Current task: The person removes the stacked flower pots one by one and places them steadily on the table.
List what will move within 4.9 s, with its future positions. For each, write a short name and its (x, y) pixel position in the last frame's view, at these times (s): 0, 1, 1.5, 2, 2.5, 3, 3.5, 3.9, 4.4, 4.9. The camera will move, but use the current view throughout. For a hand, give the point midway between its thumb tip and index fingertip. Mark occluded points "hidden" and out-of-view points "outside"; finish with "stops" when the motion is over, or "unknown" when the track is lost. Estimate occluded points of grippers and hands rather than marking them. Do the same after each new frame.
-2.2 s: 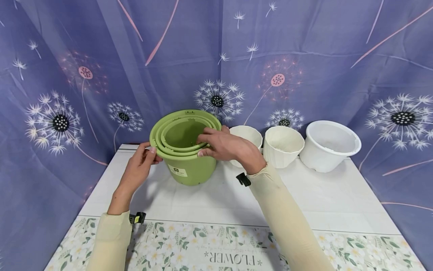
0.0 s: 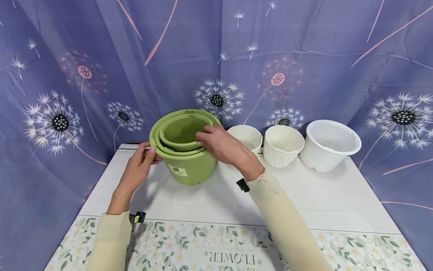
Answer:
small green plastic flower pot: (186, 132) (184, 131) (184, 129) (185, 128) (185, 125) (185, 123) (185, 121) (185, 120) (187, 117) (188, 114)
right hand: (201, 145) (197, 141) (198, 141) (198, 138) (198, 134) (198, 132) (199, 129) (199, 127) (201, 124) (204, 123)

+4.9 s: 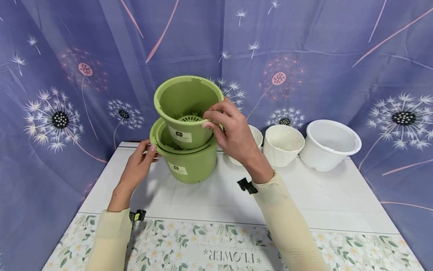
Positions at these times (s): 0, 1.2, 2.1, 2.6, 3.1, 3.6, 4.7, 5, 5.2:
small green plastic flower pot: (189, 112) (201, 108) (215, 113) (222, 120) (227, 125) (235, 129) (251, 140) (254, 143) (256, 146)
right hand: (205, 121) (220, 125) (236, 134) (242, 142) (247, 148) (255, 151) (273, 161) (275, 165) (277, 167)

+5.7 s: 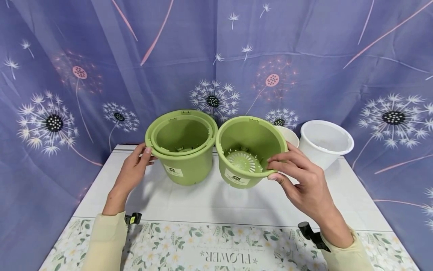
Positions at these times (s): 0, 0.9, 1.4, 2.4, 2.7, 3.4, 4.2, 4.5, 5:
small green plastic flower pot: (250, 152) (248, 160) (245, 166) (240, 176) (239, 178) (238, 181) stops
right hand: (271, 172) (269, 178) (267, 181) (264, 186) (265, 186) (264, 189) stops

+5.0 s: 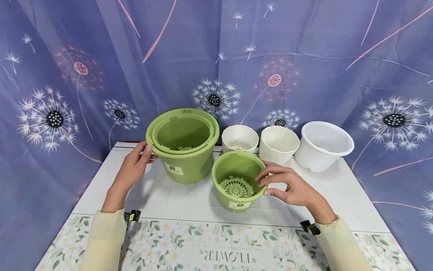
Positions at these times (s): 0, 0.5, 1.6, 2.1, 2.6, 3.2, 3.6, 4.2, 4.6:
right hand: (264, 191) (264, 191) (264, 188) (262, 183) (259, 181) (253, 181) (250, 180) (241, 174) (235, 170)

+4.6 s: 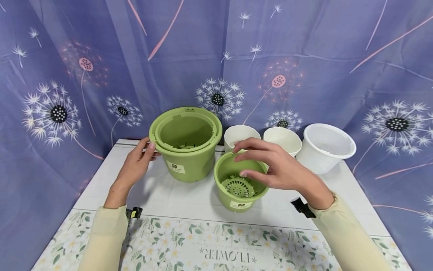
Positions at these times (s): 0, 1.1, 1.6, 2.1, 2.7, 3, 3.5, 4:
right hand: (239, 170) (216, 159) (209, 156) (200, 156) (197, 155) (194, 157) (194, 153) (195, 153)

